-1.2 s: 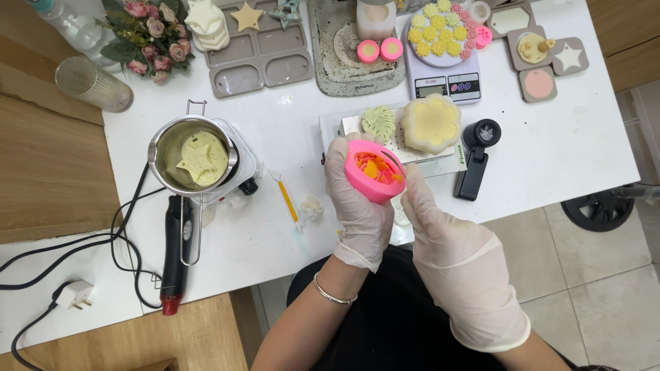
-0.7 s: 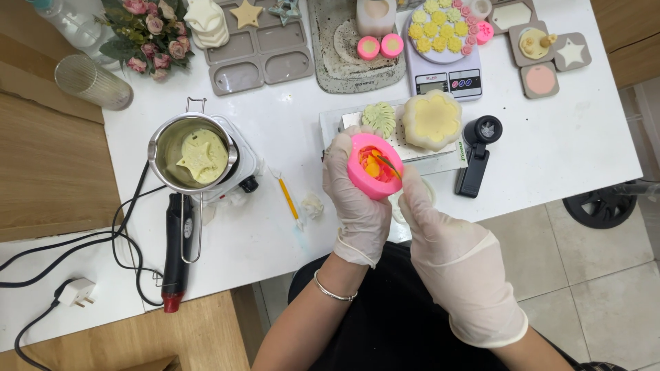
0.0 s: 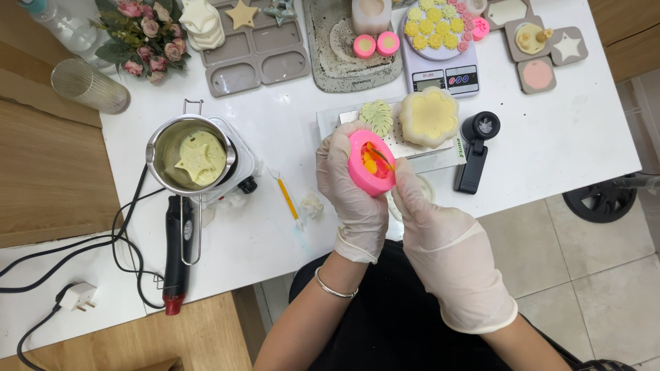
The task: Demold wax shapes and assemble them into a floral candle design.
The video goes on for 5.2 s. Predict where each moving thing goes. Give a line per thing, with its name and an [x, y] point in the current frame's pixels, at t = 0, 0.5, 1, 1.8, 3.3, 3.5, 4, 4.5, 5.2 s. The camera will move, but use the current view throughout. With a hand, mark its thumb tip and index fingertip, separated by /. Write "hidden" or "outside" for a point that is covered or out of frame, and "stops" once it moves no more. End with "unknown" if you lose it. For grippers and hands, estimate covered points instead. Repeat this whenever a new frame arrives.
pink silicone rose mold: [371, 162] [370, 165] [378, 168] [379, 163] [380, 173] [377, 169] [377, 161] [371, 153] [358, 172]
small gold metal spoon: [390, 166] [395, 170] [409, 160] [403, 169] [409, 160] [406, 160] [403, 158] [397, 142] [384, 178]
left hand: [342, 141]/[351, 132] [332, 139]/[357, 133] [349, 132]/[377, 133] [353, 128]/[379, 124] [355, 136]/[383, 135] [351, 135]/[378, 130] [345, 127]/[377, 122] [340, 123]/[375, 114] [318, 150]/[345, 138]
right hand: [414, 209]/[398, 161] [410, 196]/[396, 162] [438, 181]/[415, 167] [442, 210]/[408, 173] [433, 176]/[417, 171] [433, 170]/[414, 169] [453, 205]/[406, 148] [422, 172]/[397, 136] [420, 224]/[383, 176]

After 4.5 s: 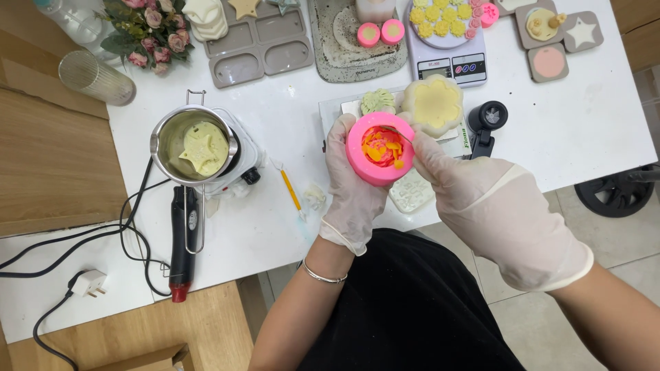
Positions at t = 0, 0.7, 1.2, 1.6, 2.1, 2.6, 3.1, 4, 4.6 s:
pink silicone rose mold: [381, 147] [367, 167] [362, 190] [357, 188] [336, 206] [319, 176] [306, 178] stops
small gold metal spoon: [406, 138] [392, 175] [396, 197] [390, 213] [363, 214] [376, 206] [388, 205] stops
left hand: [348, 117]/[385, 109] [325, 144]/[354, 132] [321, 167]/[350, 153] [315, 166]/[350, 157] [304, 188]/[320, 179] [296, 163]/[299, 163] [298, 178]/[283, 164] [338, 226]/[334, 222] [310, 181]/[301, 180]
right hand: [432, 169]/[407, 131] [428, 222]/[392, 172] [427, 236]/[409, 203] [429, 248]/[398, 208] [397, 243]/[369, 210] [404, 236]/[389, 213] [394, 221]/[382, 220] [399, 215]/[383, 229] [404, 219]/[394, 222]

